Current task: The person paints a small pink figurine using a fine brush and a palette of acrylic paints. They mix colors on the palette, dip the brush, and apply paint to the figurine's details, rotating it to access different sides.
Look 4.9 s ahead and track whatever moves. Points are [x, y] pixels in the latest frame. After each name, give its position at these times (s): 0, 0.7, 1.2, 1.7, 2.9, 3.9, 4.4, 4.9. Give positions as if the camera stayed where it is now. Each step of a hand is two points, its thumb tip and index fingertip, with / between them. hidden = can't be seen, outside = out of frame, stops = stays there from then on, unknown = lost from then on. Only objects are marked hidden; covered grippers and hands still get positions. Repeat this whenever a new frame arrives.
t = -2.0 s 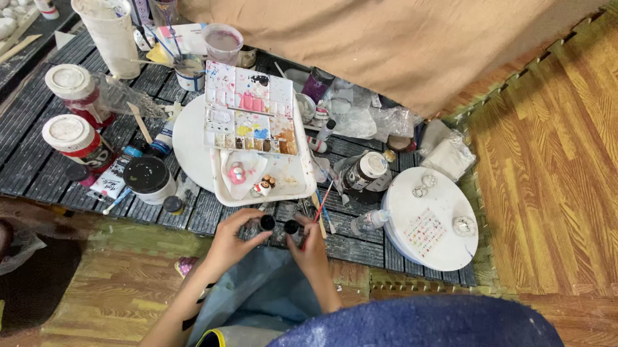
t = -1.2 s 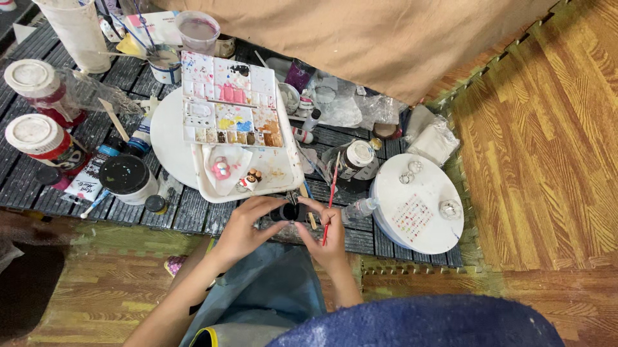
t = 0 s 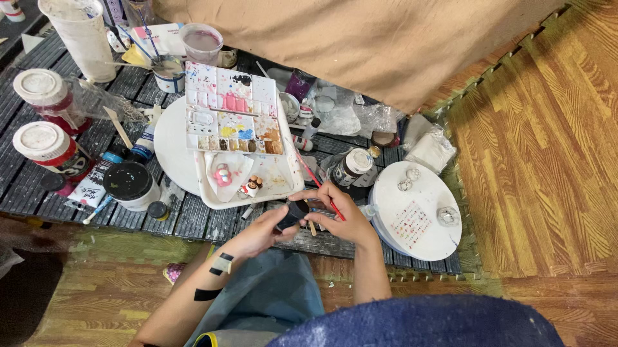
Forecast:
red fine paintbrush: [323, 191] [313, 190] [304, 174] [256, 108] [317, 169] [222, 80] [233, 63] [232, 60]
small black paint bottle with cap: [293, 214] [287, 219] [272, 201] [220, 135] [157, 41] stops
small clear spray bottle: [367, 211] [367, 211] [367, 211] [367, 211] [367, 211] [361, 200] [302, 101] [291, 86]
left hand: [285, 206]/[303, 225] [281, 202]/[296, 226] [282, 209]/[278, 192] [234, 160]/[224, 140] [172, 123]/[165, 109] [217, 89]/[211, 91] [223, 72]/[225, 63] [222, 66]/[223, 61]
right hand: [307, 215]/[330, 204] [305, 217]/[326, 208] [281, 207]/[304, 189] [226, 149]/[248, 134] [320, 196]/[317, 188] [356, 194]/[388, 187] [302, 84]/[301, 62] [285, 79]/[292, 54]

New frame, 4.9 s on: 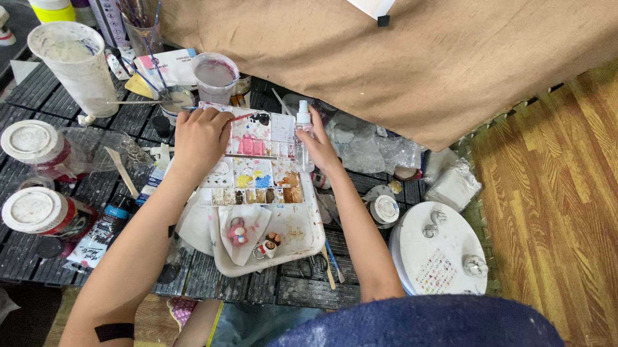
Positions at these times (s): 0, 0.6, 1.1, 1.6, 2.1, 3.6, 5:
red fine paintbrush: [240, 118] [242, 121] [242, 122] [239, 121] [235, 116] [310, 106] [313, 109]
small clear spray bottle: [304, 140] [287, 127] [281, 121] [359, 228] [372, 241] stops
left hand: [229, 125]/[230, 118] [230, 127]/[232, 124] [229, 128]/[231, 123] [225, 128]/[226, 126] [215, 125]/[219, 116] [221, 110]/[208, 79] [221, 109]/[210, 86]
right hand: [297, 130]/[305, 103] [287, 135]/[268, 104] [285, 135]/[268, 101] [347, 232]/[376, 218] [362, 252]/[397, 261] [292, 110]/[287, 117] [294, 108]/[290, 109]

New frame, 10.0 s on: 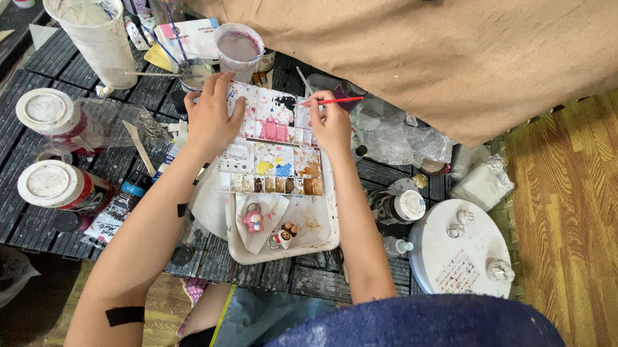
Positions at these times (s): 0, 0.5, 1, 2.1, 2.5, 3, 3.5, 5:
red fine paintbrush: [332, 100] [337, 100] [328, 112] [333, 105] [337, 107] [330, 109] [346, 102] [338, 107]
right hand: [313, 101]/[313, 101] [315, 100]/[316, 99] [307, 113]/[306, 110] [311, 106]/[314, 103] [315, 106]/[314, 103] [310, 107]/[310, 105] [320, 103]/[319, 105] [314, 107]/[315, 104]

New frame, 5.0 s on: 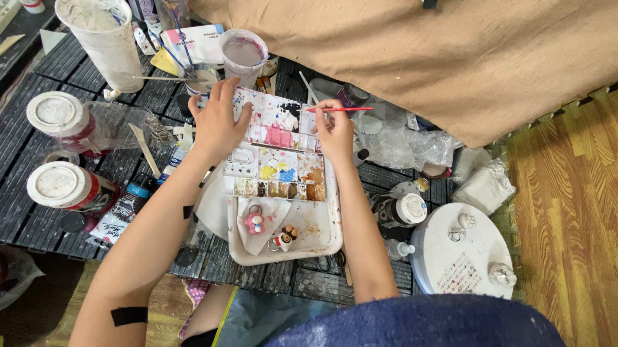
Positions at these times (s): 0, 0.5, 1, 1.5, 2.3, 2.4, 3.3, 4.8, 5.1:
red fine paintbrush: [341, 109] [341, 110] [349, 109] [341, 104] [337, 100] [335, 101] [333, 107] [330, 100] [327, 102]
right hand: [317, 109]/[319, 106] [317, 119]/[319, 116] [326, 111]/[324, 110] [319, 107]/[319, 104] [315, 103]/[318, 102] [314, 105]/[317, 103] [312, 108]/[315, 104] [307, 101]/[310, 97] [305, 104]/[308, 101]

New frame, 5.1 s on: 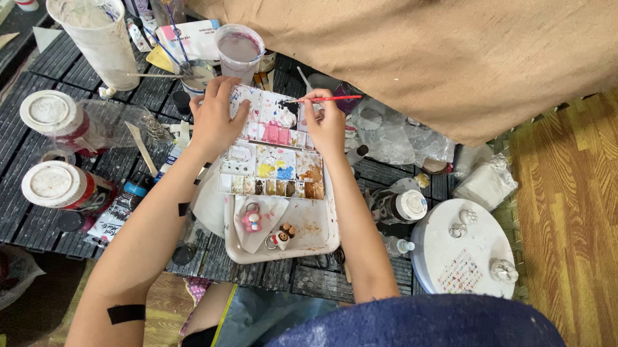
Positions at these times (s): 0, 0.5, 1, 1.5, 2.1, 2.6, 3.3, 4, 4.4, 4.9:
red fine paintbrush: [328, 98] [342, 102] [343, 112] [338, 112] [357, 147] [337, 321] [358, 329] [368, 315] [356, 313] [326, 316]
small black paint bottle with cap: [182, 102] [182, 102] [182, 102] [182, 102] [182, 102] [182, 102] [182, 102] [182, 128] [225, 190] [311, 314]
left hand: [246, 105]/[237, 81] [246, 106]/[237, 82] [246, 105]/[237, 82] [246, 106]/[237, 82] [221, 95]/[204, 74] [181, 265]/[177, 261] [254, 299]/[257, 294] [169, 129]/[167, 119] [171, 114]/[165, 102] [309, 324]/[317, 293]
right hand: [305, 101]/[309, 97] [320, 103]/[324, 102] [320, 112]/[322, 110] [316, 111]/[317, 110] [342, 143]/[343, 139] [325, 297]/[317, 294] [345, 302]/[348, 302] [350, 302]/[356, 297] [342, 300]/[347, 296] [319, 283]/[320, 287]

